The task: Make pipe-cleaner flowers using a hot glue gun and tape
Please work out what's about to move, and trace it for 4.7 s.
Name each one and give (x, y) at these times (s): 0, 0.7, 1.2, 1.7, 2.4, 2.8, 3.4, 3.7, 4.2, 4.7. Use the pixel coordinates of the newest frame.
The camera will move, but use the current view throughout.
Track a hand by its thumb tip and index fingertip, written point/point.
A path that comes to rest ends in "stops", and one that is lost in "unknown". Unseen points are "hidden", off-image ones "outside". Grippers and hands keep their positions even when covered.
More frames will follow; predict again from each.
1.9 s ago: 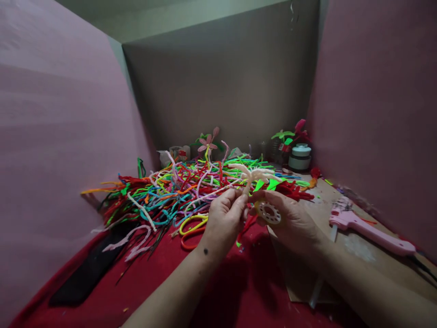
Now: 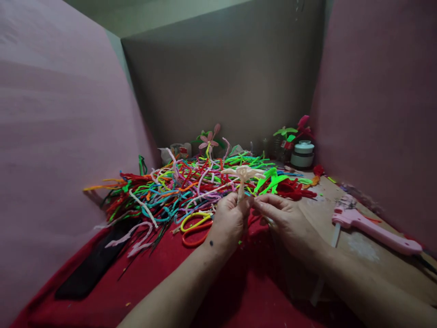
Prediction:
cream pipe-cleaner flower: (243, 177) (264, 187) (267, 188) (267, 190) (271, 189) (266, 186) (265, 184) (264, 188) stops
left hand: (256, 195)/(247, 207) (257, 205)/(259, 211) (263, 202)/(264, 215) (257, 203)/(259, 214) (262, 209)/(264, 195) (259, 204)/(265, 199) (261, 200)/(264, 199) (266, 209)/(260, 201) (256, 205)/(258, 210) (264, 199)/(261, 205)
right hand: (255, 202)/(252, 207) (263, 197)/(261, 202) (264, 199)/(259, 199) (262, 199)/(259, 213) (265, 198)/(261, 191) (261, 200)/(256, 192) (265, 194)/(259, 194) (266, 196)/(263, 197) (261, 201)/(258, 195) (263, 197)/(250, 197)

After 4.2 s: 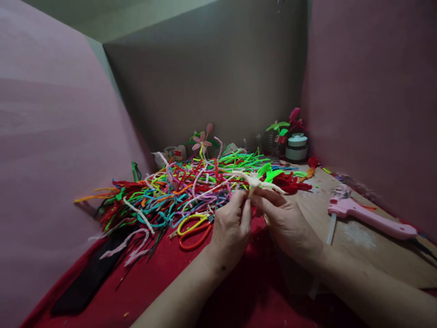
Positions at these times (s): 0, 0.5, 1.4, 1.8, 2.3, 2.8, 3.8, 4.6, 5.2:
cream pipe-cleaner flower: (254, 184) (252, 184) (251, 183) (256, 183) (260, 182) (264, 178) (256, 185) stops
small clear tape roll: (267, 219) (262, 214) (263, 213) (263, 212) (267, 211) (268, 210) (262, 213) stops
left hand: (249, 203)/(252, 207) (255, 196)/(254, 203) (254, 199)/(252, 207) (252, 201)/(252, 208) (259, 209)/(258, 207) (253, 206)/(255, 202) (251, 213)/(250, 215) (251, 218)/(259, 207) (253, 216)/(261, 205)
right hand: (252, 198)/(249, 192) (255, 194)/(242, 195) (252, 198)/(248, 191) (254, 197)/(253, 202) (258, 193)/(256, 189) (260, 191)/(258, 188) (255, 197)/(252, 197) stops

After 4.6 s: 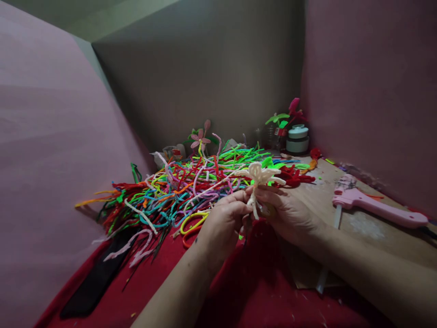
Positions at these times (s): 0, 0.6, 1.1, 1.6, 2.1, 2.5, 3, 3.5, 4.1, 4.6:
cream pipe-cleaner flower: (257, 179) (257, 178) (259, 177) (256, 179) (260, 180) (257, 181) (255, 184) (252, 188) (251, 190) (249, 193)
small clear tape roll: (266, 210) (266, 210) (266, 209) (266, 211) (267, 211) (266, 211) (266, 214) (267, 221) stops
red and yellow handled scissors: (195, 227) (195, 227) (195, 227) (195, 227) (202, 226) (196, 227) (213, 224) (218, 218) (217, 219) (221, 219)
left hand: (253, 214)/(261, 202) (255, 212)/(262, 200) (253, 200)/(252, 202) (250, 198)/(251, 206) (196, 225)/(200, 228) (191, 229)/(191, 234) (201, 230)/(206, 228) (202, 219)/(207, 220) (202, 220)/(205, 223) (206, 216)/(208, 217)
right hand: (257, 192)/(255, 192) (257, 192)/(255, 191) (258, 190)/(256, 190) (257, 191)/(257, 191) (260, 189)/(253, 190) (259, 189)/(252, 192) (257, 195)/(253, 196) (256, 203)/(257, 206) (253, 200)/(251, 204) (251, 207)/(252, 207)

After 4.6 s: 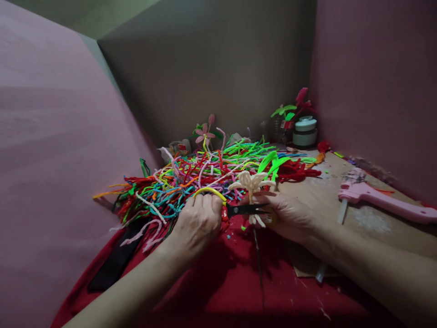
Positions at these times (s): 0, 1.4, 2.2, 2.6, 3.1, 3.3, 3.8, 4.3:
cream pipe-cleaner flower: (251, 187) (259, 175) (261, 176) (259, 177) (253, 175) (255, 174) (257, 178) (256, 179)
small clear tape roll: (268, 216) (268, 206) (268, 204) (265, 204) (262, 205) (261, 207) hidden hidden
red and yellow handled scissors: (224, 211) (203, 216) (195, 217) stops
left hand: (210, 208)/(212, 209) (208, 209)/(206, 210) (257, 196)/(257, 205) (249, 201)/(254, 206) (250, 192)/(255, 205) (249, 193)/(252, 202) (248, 205)/(254, 207) (249, 197)/(249, 214)
right hand: (253, 200)/(254, 200) (260, 185)/(255, 188) (258, 187)/(257, 181) (255, 189)/(251, 181) (253, 192)/(246, 184) (253, 190)/(247, 190) (252, 193)/(248, 184) (251, 196)/(243, 193)

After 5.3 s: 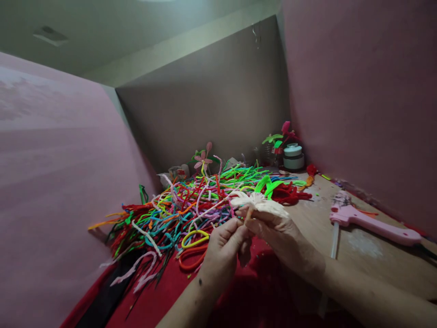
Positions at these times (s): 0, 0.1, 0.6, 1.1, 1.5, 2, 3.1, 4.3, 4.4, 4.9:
cream pipe-cleaner flower: (254, 206) (253, 206) (256, 209) (252, 216) (250, 216) (250, 218) (252, 217) (256, 200) (254, 200) (251, 201)
left hand: (247, 226)/(248, 243) (245, 227)/(248, 238) (248, 229)/(250, 245) (254, 234)/(250, 243) (244, 233)/(252, 236) (237, 230)/(241, 229) (253, 244)/(240, 200) (251, 218)/(254, 226) (250, 216)/(253, 226) (246, 219)/(253, 221)
right hand: (247, 221)/(239, 223) (244, 227)/(240, 225) (246, 223)/(246, 230) (253, 226)/(252, 242) (247, 231)/(247, 246) (252, 228)/(255, 249) (253, 231)/(253, 246) (250, 212)/(248, 212) (249, 215)/(247, 211) (247, 216)/(242, 215)

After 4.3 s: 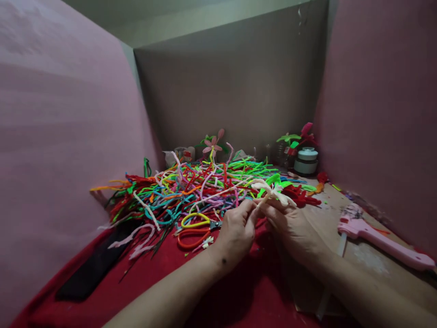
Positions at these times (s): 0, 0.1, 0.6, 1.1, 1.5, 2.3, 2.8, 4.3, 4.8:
cream pipe-cleaner flower: (270, 193) (269, 193) (267, 193) (268, 197) (261, 193) (263, 194) (248, 186) (256, 186) (257, 186)
left hand: (261, 210)/(263, 219) (262, 208)/(262, 219) (259, 210)/(264, 213) (258, 219)/(264, 217) (258, 208)/(257, 222) (258, 211)/(260, 226) (243, 203)/(242, 216) (248, 204)/(252, 213) (248, 202)/(251, 208)
right hand: (264, 204)/(260, 204) (262, 207)/(259, 203) (260, 207)/(253, 206) (259, 210)/(252, 203) (257, 208)/(248, 205) (260, 209)/(254, 210) (239, 198)/(237, 194) (249, 201)/(245, 195) (251, 201)/(243, 199)

